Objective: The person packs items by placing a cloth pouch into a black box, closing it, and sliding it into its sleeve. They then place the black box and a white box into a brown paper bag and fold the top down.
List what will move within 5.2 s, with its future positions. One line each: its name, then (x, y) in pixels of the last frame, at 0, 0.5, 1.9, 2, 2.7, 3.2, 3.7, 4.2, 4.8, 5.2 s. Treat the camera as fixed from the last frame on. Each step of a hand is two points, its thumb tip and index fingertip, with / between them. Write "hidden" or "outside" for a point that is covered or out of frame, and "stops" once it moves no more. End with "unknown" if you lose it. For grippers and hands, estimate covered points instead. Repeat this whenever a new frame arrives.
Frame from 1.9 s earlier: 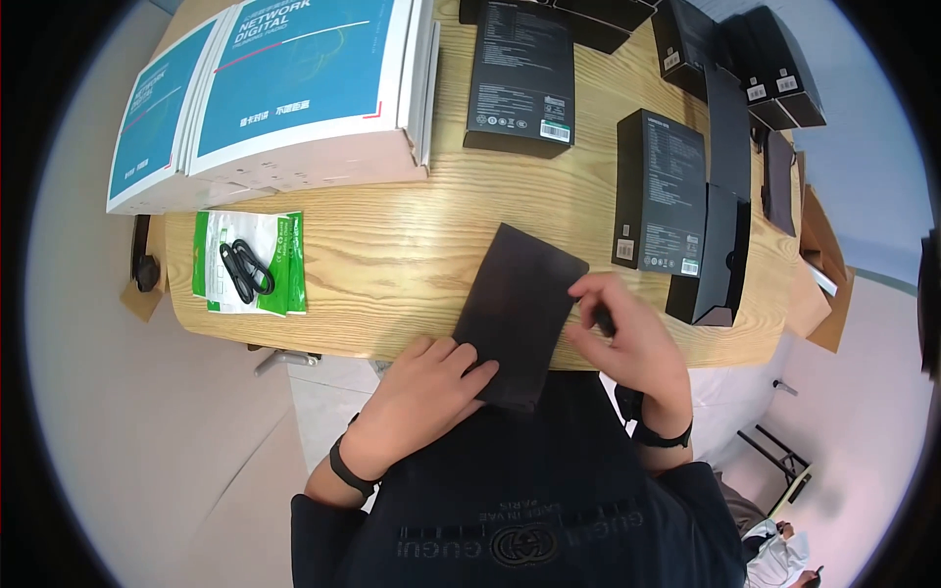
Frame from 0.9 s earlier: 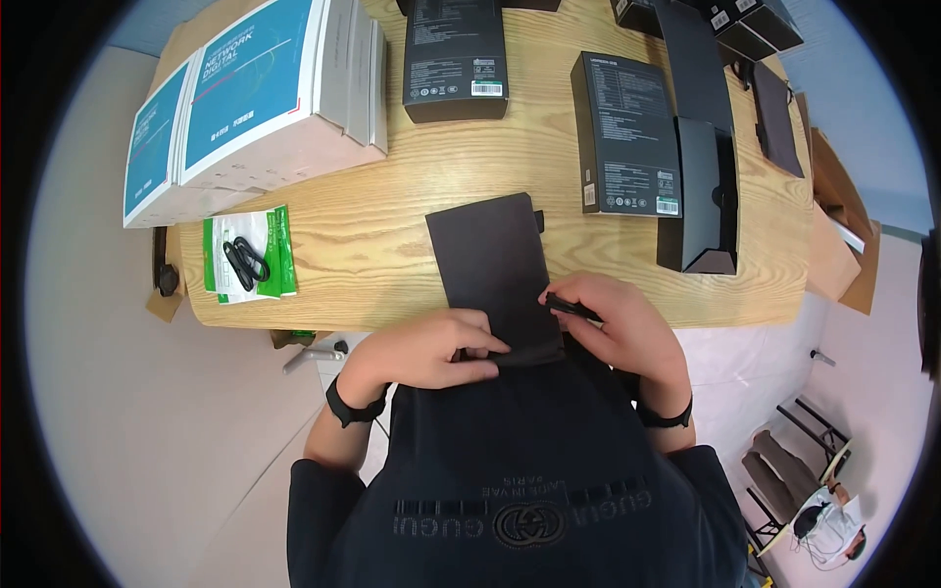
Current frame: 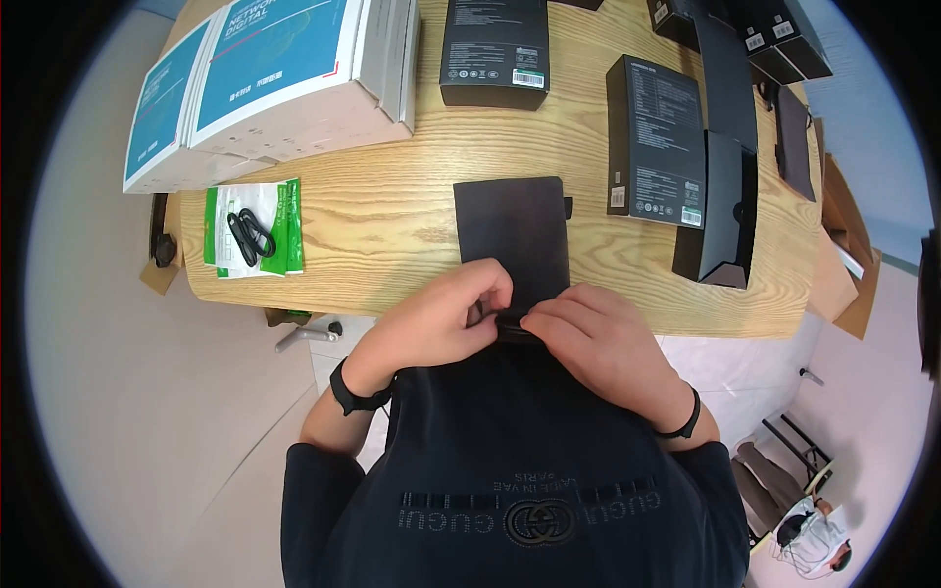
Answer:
dark gray cloth drawstring pouch: (513, 257) (508, 257) (530, 282) (543, 284) (568, 298) (565, 290) (533, 288) (539, 276) (522, 268) (510, 258)
left hand: (492, 324)/(495, 305) (506, 315)/(502, 295) (493, 374)/(501, 297) (493, 372)/(517, 285) (538, 259)/(552, 221) (539, 253)/(534, 239) (529, 241)/(532, 234) (512, 249)/(494, 236) (519, 263)/(510, 228) (455, 272)/(457, 218)
right hand: (555, 345)/(532, 321) (551, 343)/(538, 312) (597, 323)/(585, 305) (590, 354)/(580, 335) (571, 264)/(592, 212) (577, 265)/(582, 238) (571, 274)/(575, 241) (551, 290)/(572, 262) (536, 284)/(533, 230) (561, 258)/(557, 202)

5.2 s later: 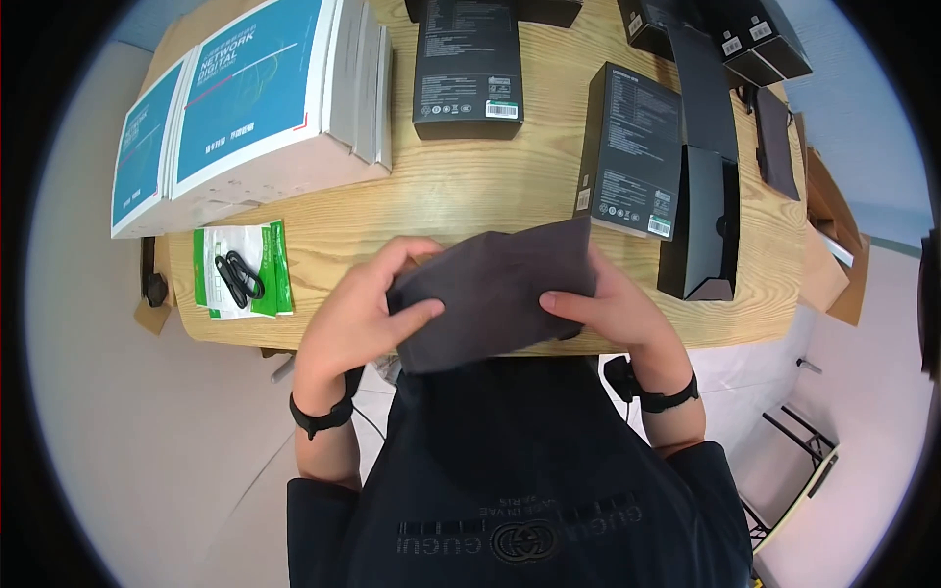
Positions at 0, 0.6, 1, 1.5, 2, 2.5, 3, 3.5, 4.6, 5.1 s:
dark gray cloth drawstring pouch: (493, 294) (472, 271) (499, 247) (505, 251) (501, 248) (501, 249) (500, 251) (493, 252) (497, 246) (491, 236)
left hand: (439, 312)/(439, 257) (469, 348)/(488, 320) (504, 371)/(511, 316) (490, 350)/(497, 287) (495, 343)/(505, 293) (494, 350)/(501, 309) (486, 346)/(491, 319) (475, 325)/(484, 307) (471, 329)/(487, 283) (464, 273)/(478, 247)
right hand: (542, 292)/(537, 233) (563, 283)/(519, 262) (555, 321)/(542, 279) (550, 346)/(529, 292) (544, 347)/(527, 297) (542, 350)/(530, 311) (539, 339)/(532, 321) (528, 326)/(529, 302) (531, 329)/(518, 298) (536, 268)/(529, 239)

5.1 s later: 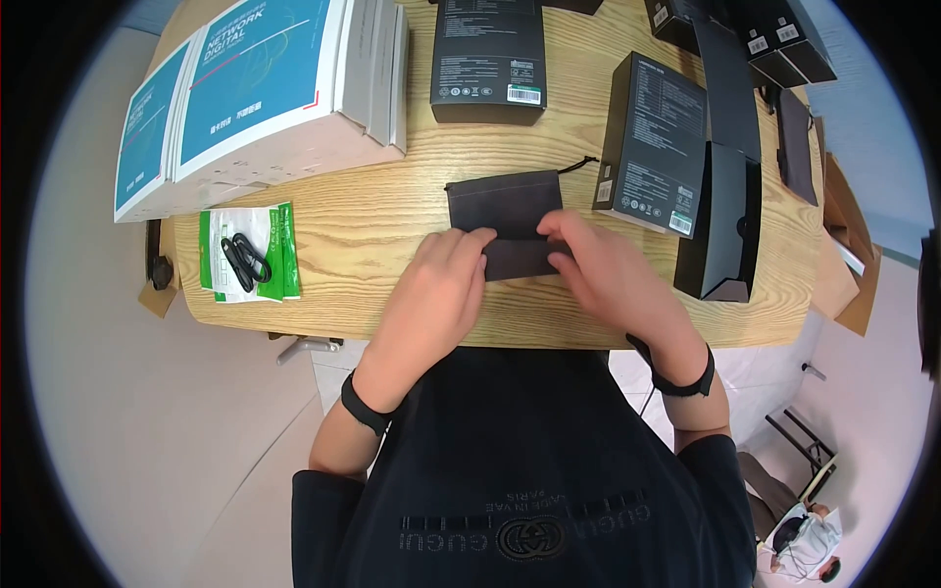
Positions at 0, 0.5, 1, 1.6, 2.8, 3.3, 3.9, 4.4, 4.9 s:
dark gray cloth drawstring pouch: (509, 225) (507, 222) (511, 235) (510, 262) (550, 308) (658, 316) (726, 320) (729, 287) (735, 257)
black flip-lid box with white logo: (725, 220) (725, 220) (725, 220) (725, 220) (715, 230) (697, 261) (703, 247) (686, 248) (684, 276)
left hand: (480, 262)/(495, 235) (483, 275)/(502, 241) (483, 270)/(493, 238) (477, 257)/(494, 227) (574, 325)/(566, 297) (673, 349)/(670, 275) (704, 338)/(720, 304) (708, 308)/(722, 271) (708, 273)/(733, 222)
right hand: (554, 259)/(548, 230) (551, 269)/(540, 235) (550, 267)/(540, 234) (539, 267)/(537, 241) (725, 265)/(749, 229) (720, 295)/(732, 256) (701, 316)/(730, 258) (696, 289)/(713, 261) (718, 303)/(738, 268)

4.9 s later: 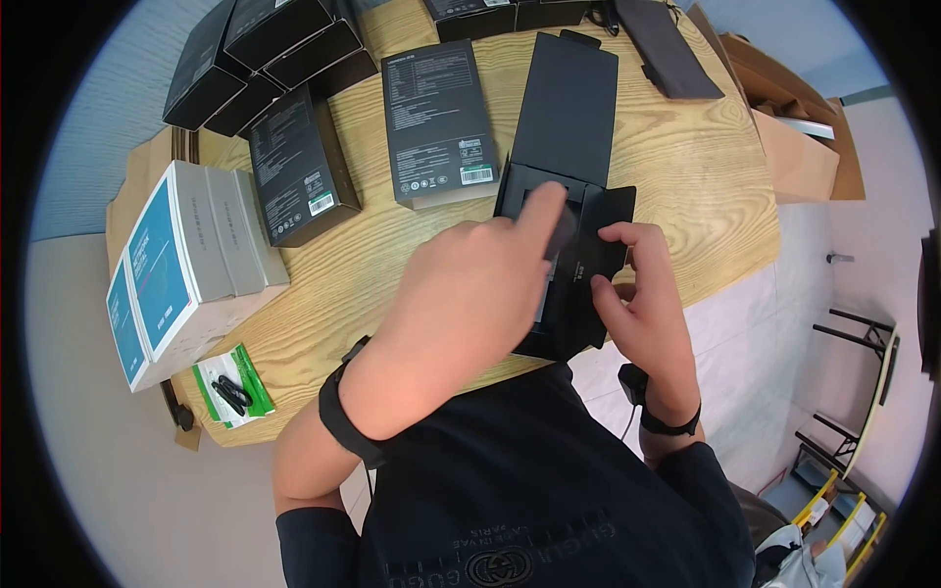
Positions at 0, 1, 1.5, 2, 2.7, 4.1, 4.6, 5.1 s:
dark gray cloth drawstring pouch: (560, 235) (546, 229) (545, 222) (550, 247) (525, 310) hidden hidden hidden
black flip-lid box with white logo: (566, 268) (562, 269) (565, 269) (559, 270) (551, 275) (532, 267) (543, 264) (521, 273)
left hand: (534, 271)/(535, 200) (507, 278)/(520, 262) (520, 275)/(538, 254) (522, 263)/(537, 217) (522, 248)/(525, 229) (517, 367)/(520, 301) (489, 366)/(509, 324) (459, 359)/(456, 306)
right hand: (599, 283)/(602, 234) (608, 283)/(610, 247) (605, 283)/(603, 254) (605, 283)/(602, 252) (600, 285)/(593, 252) (558, 302)/(540, 255) (712, 123)/(673, 94) (498, 379)/(457, 314)

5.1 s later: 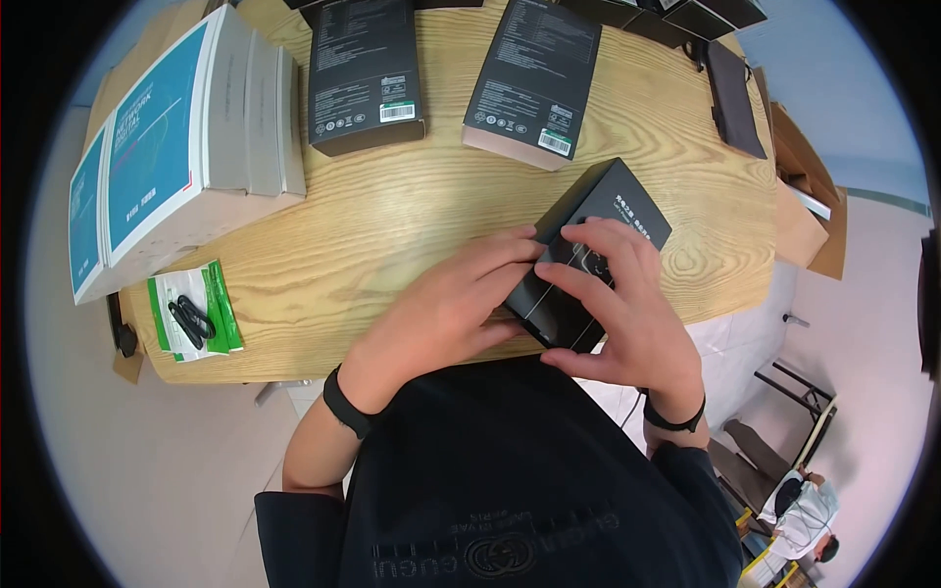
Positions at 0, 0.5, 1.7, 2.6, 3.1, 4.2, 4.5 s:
black flip-lid box with white logo: (588, 256) (583, 249) (586, 295) (632, 269) (651, 274) hidden hidden
black box sleeve with printed text: (532, 81) (532, 81) (539, 110) (533, 144) (536, 214) (560, 240) (559, 213)
left hand: (512, 328)/(536, 272) (500, 325)/(521, 264) (523, 199)/(553, 143) (503, 175)/(599, 115) (504, 250)/(573, 161) (544, 319)/(590, 253) (438, 216)/(447, 137)
right hand: (557, 357)/(546, 281) (556, 336)/(526, 287) (597, 345)/(613, 286) (638, 326)/(663, 267) (655, 324)/(677, 270) (607, 318)/(638, 241) (568, 314)/(599, 227)

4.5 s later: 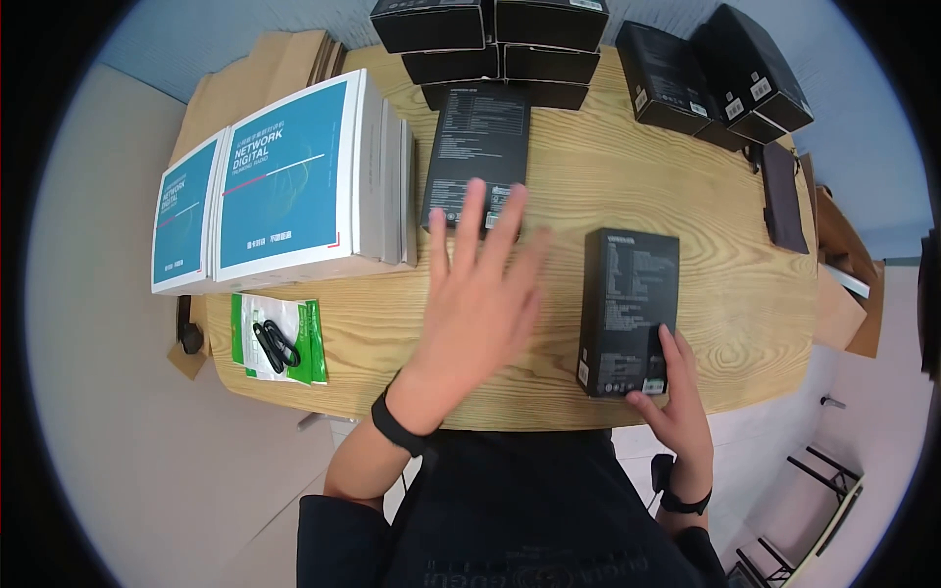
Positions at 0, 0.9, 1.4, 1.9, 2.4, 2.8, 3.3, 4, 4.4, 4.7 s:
black box sleeve with printed text: (629, 312) (561, 156) stops
black box sleeve with printed text: (754, 63) (754, 63) (754, 63) (783, 78) (580, 401) (532, 399) (532, 393) (539, 396) (487, 376) (508, 366)
black flip-lid box with white logo: hidden hidden hidden hidden hidden hidden hidden (611, 393) (627, 375) (657, 366)
left hand: (540, 311)/(559, 250) (512, 279)/(513, 204) (515, 404)/(539, 338) (477, 410)/(485, 367) (479, 410)/(488, 323) (455, 430)/(472, 358) (458, 418)/(480, 362) (487, 433)/(520, 354) (437, 421)/(458, 337) (485, 427)/(504, 335)
right hand: (627, 398)/(662, 328) (565, 222)/(592, 162) (706, 191)/(740, 158) (789, 108)/(825, 107) (650, 464)/(685, 342) (606, 436)/(607, 328) (586, 417)/(591, 324) (591, 425)/(607, 351) (664, 423)/(705, 340) (681, 422)/(740, 343)

